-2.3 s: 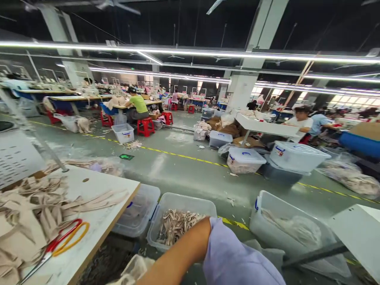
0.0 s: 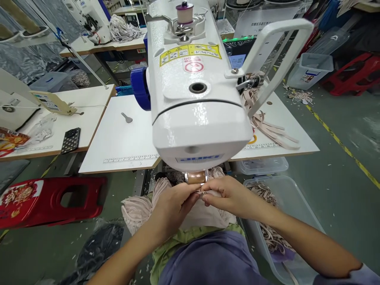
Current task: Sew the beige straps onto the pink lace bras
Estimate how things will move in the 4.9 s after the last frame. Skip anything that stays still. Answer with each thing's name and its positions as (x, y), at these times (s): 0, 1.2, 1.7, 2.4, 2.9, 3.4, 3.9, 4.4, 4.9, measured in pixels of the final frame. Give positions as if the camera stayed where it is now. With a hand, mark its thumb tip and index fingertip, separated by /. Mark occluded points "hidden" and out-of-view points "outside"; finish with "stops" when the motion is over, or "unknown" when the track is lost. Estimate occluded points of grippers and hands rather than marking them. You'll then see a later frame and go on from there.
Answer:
pink lace bra: (208, 211) (204, 201) (202, 200) (214, 195) (214, 196) (212, 194) (209, 193) (194, 226) (195, 212)
left hand: (198, 192)/(201, 193) (180, 187)/(194, 178) (179, 187)/(194, 181) (185, 188)/(195, 184) (187, 187)/(195, 178) (185, 187)/(194, 178) (184, 183)/(184, 183) (166, 196)/(171, 206) unknown
right hand: (203, 196)/(200, 203) (202, 181)/(201, 178) (207, 184)/(206, 171) (205, 168)/(195, 168) (204, 170)/(194, 164) unknown

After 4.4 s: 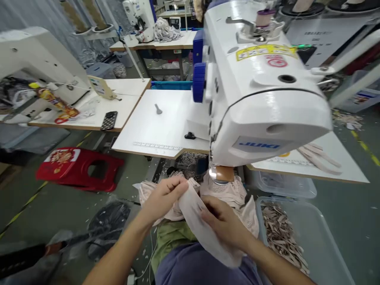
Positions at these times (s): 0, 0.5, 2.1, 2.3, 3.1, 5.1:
pink lace bra: (214, 215) (209, 208) hidden hidden (212, 208) (232, 188)
red and yellow scissors: hidden hidden (267, 157) (264, 196) (224, 209) (271, 142)
beige strap: hidden (199, 186) hidden hidden (203, 189) (225, 189)
right hand: (198, 210)/(195, 207) (196, 189)/(196, 189) (270, 160)/(266, 154) (260, 199)/(254, 185) (226, 213)/(220, 201) (227, 191)/(214, 181)

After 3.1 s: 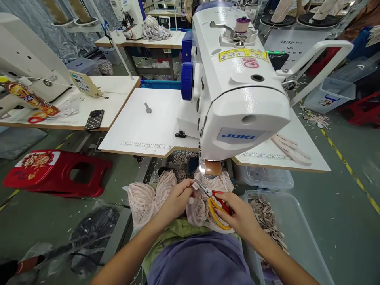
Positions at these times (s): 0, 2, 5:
pink lace bra: (205, 204) (223, 184) (223, 185)
red and yellow scissors: (216, 204) (257, 139) hidden
beige strap: (195, 186) (217, 185) hidden
left hand: (195, 185)/(195, 194) (210, 183)/(209, 190) (204, 167)/(207, 168)
right hand: (217, 208)/(213, 197) (218, 187)/(206, 178) (219, 154)/(215, 154)

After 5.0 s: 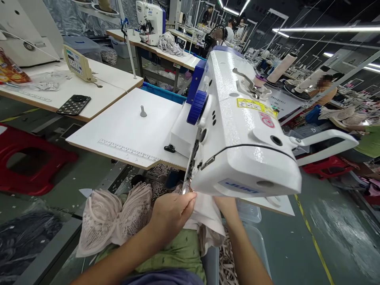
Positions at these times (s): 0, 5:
left hand: (192, 198)/(194, 197) (191, 239)/(186, 239)
right hand: (207, 181)/(203, 180) (201, 237)/(188, 239)

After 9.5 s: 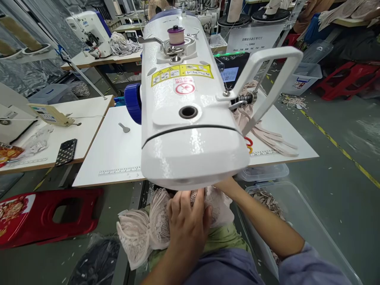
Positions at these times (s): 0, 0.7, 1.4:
pink lace bra: (211, 207) (210, 208) (200, 207)
left hand: (205, 203)/(202, 186) (198, 206)/(194, 190) (175, 192)/(175, 189)

